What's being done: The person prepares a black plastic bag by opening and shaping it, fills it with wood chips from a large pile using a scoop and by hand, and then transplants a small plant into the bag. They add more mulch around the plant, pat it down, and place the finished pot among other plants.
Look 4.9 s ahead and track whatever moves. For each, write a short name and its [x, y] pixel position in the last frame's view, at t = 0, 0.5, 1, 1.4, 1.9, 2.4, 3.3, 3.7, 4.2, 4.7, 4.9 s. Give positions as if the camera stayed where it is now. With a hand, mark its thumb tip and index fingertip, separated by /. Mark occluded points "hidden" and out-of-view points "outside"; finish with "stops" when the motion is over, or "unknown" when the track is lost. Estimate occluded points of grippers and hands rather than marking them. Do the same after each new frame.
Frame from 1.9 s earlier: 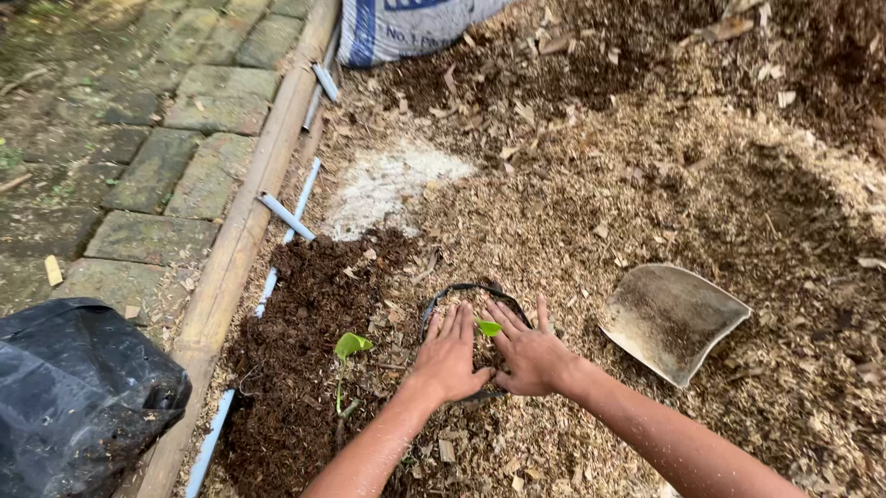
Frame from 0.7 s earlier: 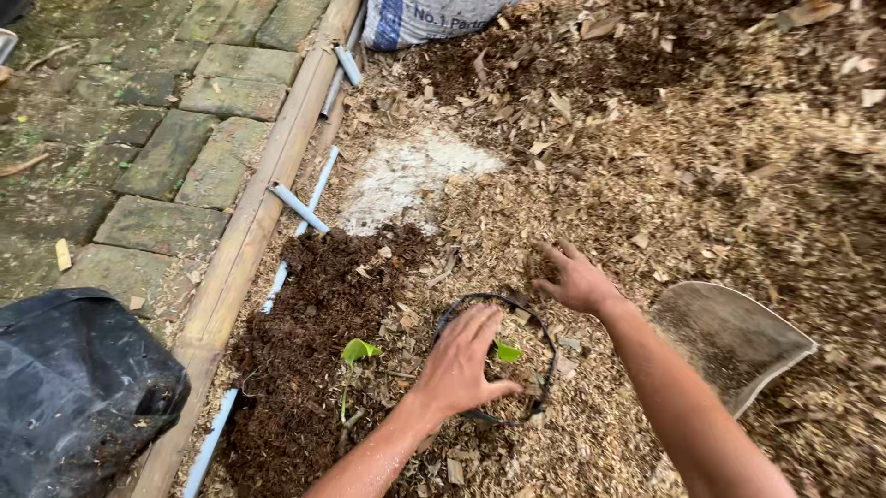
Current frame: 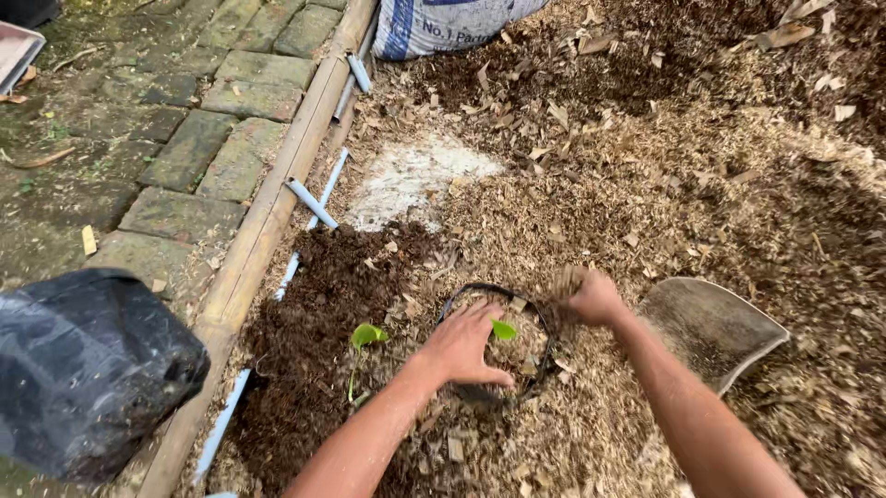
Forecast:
black polybag with mulch and one-leaf seedling: [496, 342] [496, 342] [496, 342] [496, 342] [496, 342] [496, 342] [506, 326] [502, 330] [499, 339] [500, 332] [494, 337]
handful of wood chips: [568, 288] [491, 270] hidden hidden hidden hidden hidden hidden hidden hidden hidden
left hand: [511, 388]/[500, 304] [470, 256]/[480, 251] [482, 338]/[478, 308] [534, 391]/[493, 319] [506, 396]/[484, 305] [530, 380]/[498, 294] [462, 305]/[433, 309] [461, 314]/[465, 316] [458, 320]/[450, 322] [443, 316]/[446, 326] [437, 313]/[440, 323]
right hand: [556, 298]/[558, 294] [484, 295]/[477, 276] [535, 301]/[523, 297] [541, 357]/[537, 313] [527, 369]/[526, 327] [513, 357]/[522, 293] [560, 279]/[548, 302] [538, 314]/[533, 297] [542, 310]/[540, 318] [549, 426]/[545, 427] [469, 471]/[460, 437]

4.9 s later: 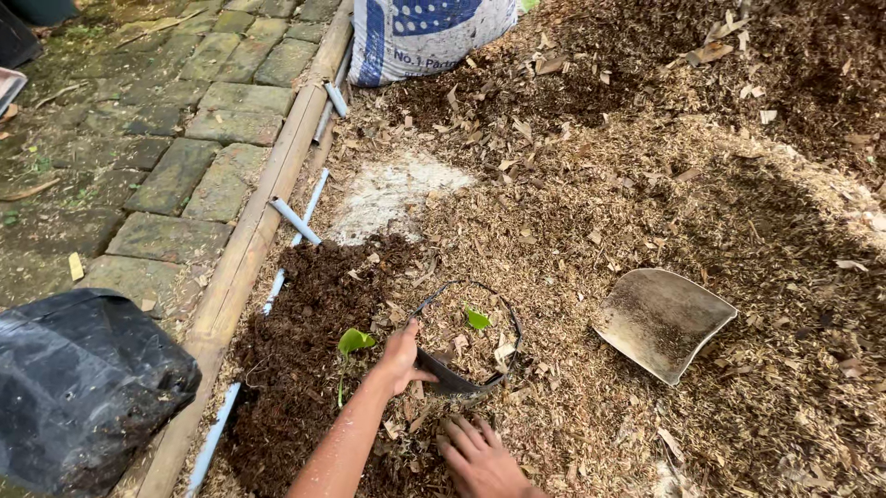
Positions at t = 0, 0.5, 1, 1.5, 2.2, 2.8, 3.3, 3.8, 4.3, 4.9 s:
black polybag with mulch and one-leaf seedling: [465, 338] [426, 261] [427, 235] [366, 235] [494, 296] [499, 303] [504, 318] [551, 317] outside hidden
left hand: [409, 319]/[414, 330] [362, 273]/[382, 281] [363, 251]/[385, 259] [307, 263]/[327, 267] [441, 307]/[447, 314] [463, 315]/[465, 326] [469, 328]/[466, 341] [501, 312]/[482, 312] outside outside
right hand: [450, 470]/[440, 438] [564, 341]/[549, 312] [446, 341]/[425, 327] [446, 305]/[448, 303] [579, 250]/[577, 236] [538, 283]/[537, 296] [546, 298]/[552, 295] [599, 297]/[597, 318] outside unknown

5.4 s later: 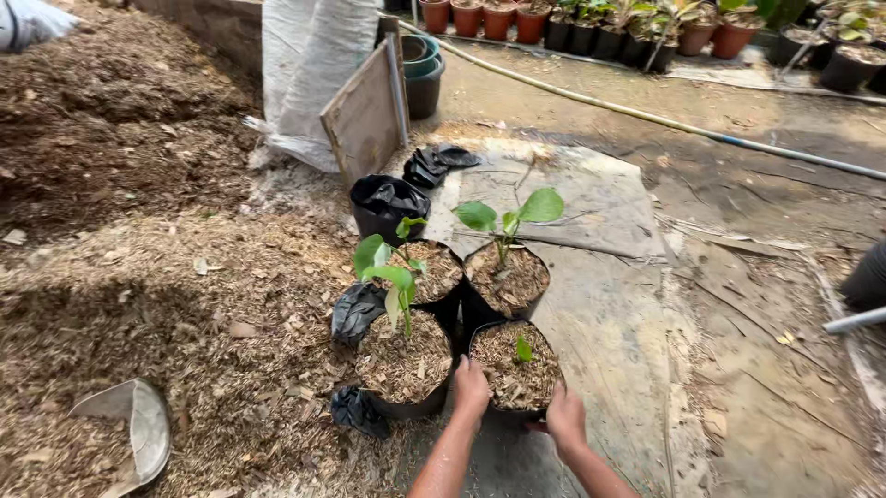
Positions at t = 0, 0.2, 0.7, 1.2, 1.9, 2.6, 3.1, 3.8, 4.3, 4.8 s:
black polybag with mulch and one-leaf seedling: [514, 371] [497, 370] [489, 368] [487, 372] [481, 348] [481, 348] [481, 348] [481, 348] [481, 348] hidden
empty black plastic polybag: [390, 195] [390, 195] [390, 195] [390, 195] [390, 195] [388, 177] [355, 182] [342, 128] [241, 211] [77, 328]
black polybag holding spare bags: [388, 216] [388, 216] [388, 216] [388, 216] [388, 216] [363, 205] [374, 206] [332, 217] stops
left hand: [475, 358]/[465, 354] [465, 358]/[453, 358] [442, 369]/[451, 376] [440, 396]/[453, 395] [345, 298]/[354, 304] [326, 233]/[320, 233] [356, 206]/[330, 174] [296, 164]/[289, 154] [121, 237]/[151, 256] outside
right hand: [559, 378]/[545, 385] [542, 374]/[532, 388] [531, 364]/[516, 380] [529, 348]/[540, 349] [394, 206]/[395, 191] [360, 157]/[370, 154] [311, 141]/[322, 142] [328, 59]/[322, 62] [236, 174]/[243, 178] [31, 331]/[47, 339]

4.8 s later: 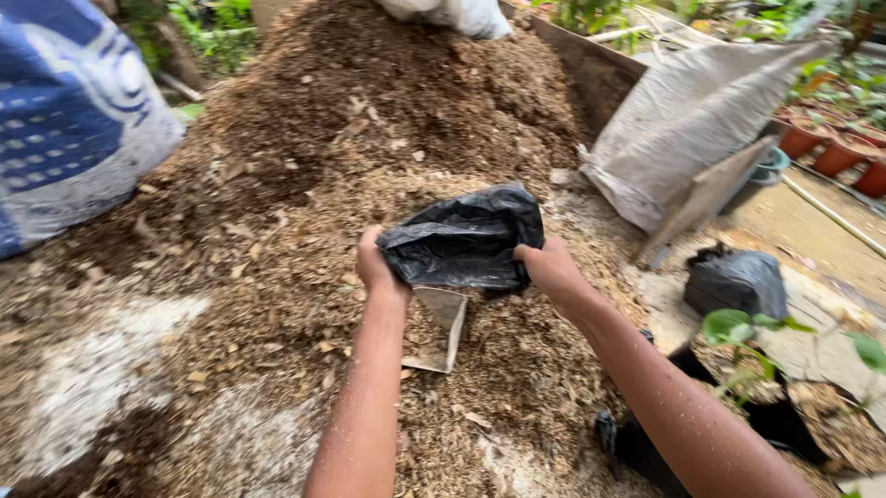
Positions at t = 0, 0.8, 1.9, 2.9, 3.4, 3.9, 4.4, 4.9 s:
empty black plastic polybag: [464, 242] [384, 223] [389, 335] [396, 315] [407, 328] [392, 330] [378, 317] [409, 312]
left hand: [378, 223]/[389, 226] [312, 247]/[298, 230] [295, 278]/[327, 289] [312, 333]/[303, 278] [304, 288]/[335, 321] [275, 307]/[325, 305] [284, 289]/[309, 286] [330, 320]/[330, 283]
right hand: [508, 246]/[504, 255] [410, 172]/[383, 180] [356, 293]/[337, 298] [357, 298]/[334, 299] [363, 310]/[338, 311] [330, 308]/[310, 306] [344, 299]/[328, 296] [354, 305]/[336, 302]

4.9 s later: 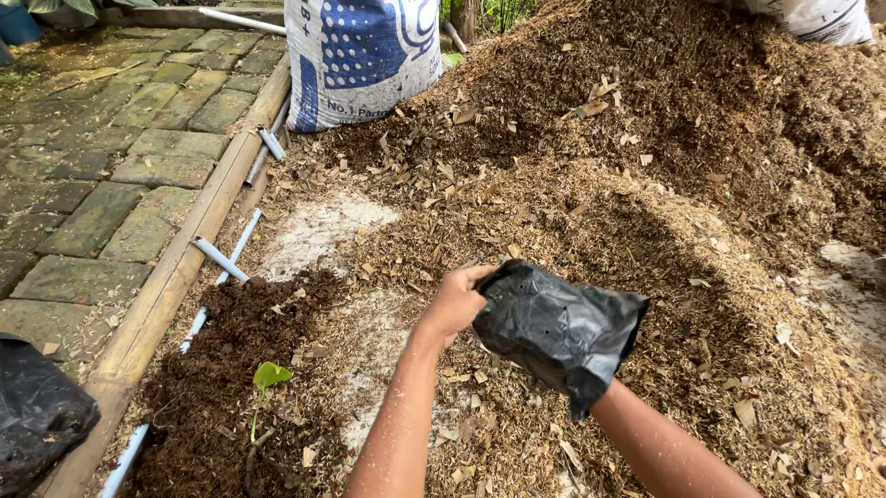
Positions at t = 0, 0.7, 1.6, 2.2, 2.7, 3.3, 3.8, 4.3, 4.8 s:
empty black plastic polybag: [558, 329] [449, 305] [444, 338] [433, 360] [419, 339] [421, 338] [432, 370] [401, 330] [402, 345]
left hand: [485, 300]/[498, 269] [388, 299]/[400, 323] [414, 344]/[408, 310] [403, 377]/[393, 339] [377, 339]/[369, 308] [389, 359]/[357, 324] [393, 329]/[399, 322] [386, 332]/[360, 314] [382, 329]/[352, 313]
right hand: [513, 296]/[498, 286] [452, 341]/[439, 316] [469, 365]/[456, 326] [481, 317]/[472, 312] [480, 320]/[486, 325] [475, 324]/[476, 331] [460, 324]/[444, 314] [436, 321]/[457, 318] [449, 346]/[441, 338]

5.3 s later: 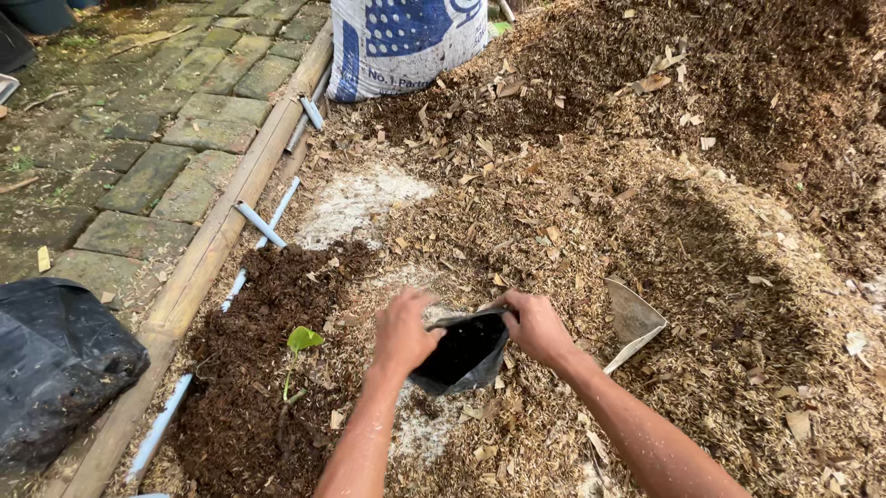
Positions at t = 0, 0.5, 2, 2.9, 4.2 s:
empty black plastic polybag: [458, 351] [464, 351] [488, 321] [473, 299] [519, 299]
left hand: [443, 331]/[435, 300] [447, 308]/[437, 334] [465, 267]/[476, 255] [434, 272]/[439, 255] [479, 264]/[485, 261]
right hand: [505, 311]/[494, 311] [508, 303]/[498, 299] [509, 265]/[507, 270] [502, 277]/[511, 245] [529, 257]/[552, 234]

